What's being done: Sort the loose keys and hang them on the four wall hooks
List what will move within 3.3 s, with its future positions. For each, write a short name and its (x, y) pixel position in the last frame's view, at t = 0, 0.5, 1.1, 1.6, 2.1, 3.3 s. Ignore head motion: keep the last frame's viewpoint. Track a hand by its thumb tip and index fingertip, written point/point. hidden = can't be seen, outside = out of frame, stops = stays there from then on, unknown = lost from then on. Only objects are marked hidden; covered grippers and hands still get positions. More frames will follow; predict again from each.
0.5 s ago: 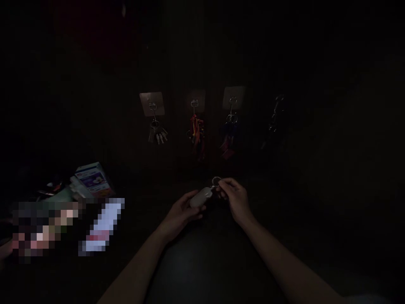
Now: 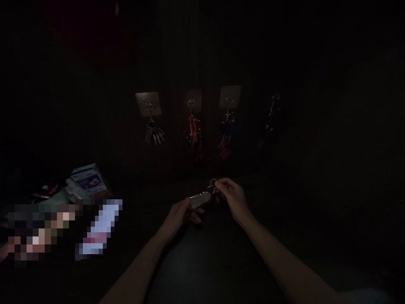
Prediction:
key ring with grey fob and white charm: (205, 196) (206, 197) (203, 195) (224, 188) (256, 166) (272, 132)
right hand: (216, 182)/(216, 186) (216, 182)/(215, 185) (217, 183)/(217, 179) (227, 173)/(230, 170) (262, 147)/(266, 146) (280, 110)/(283, 109)

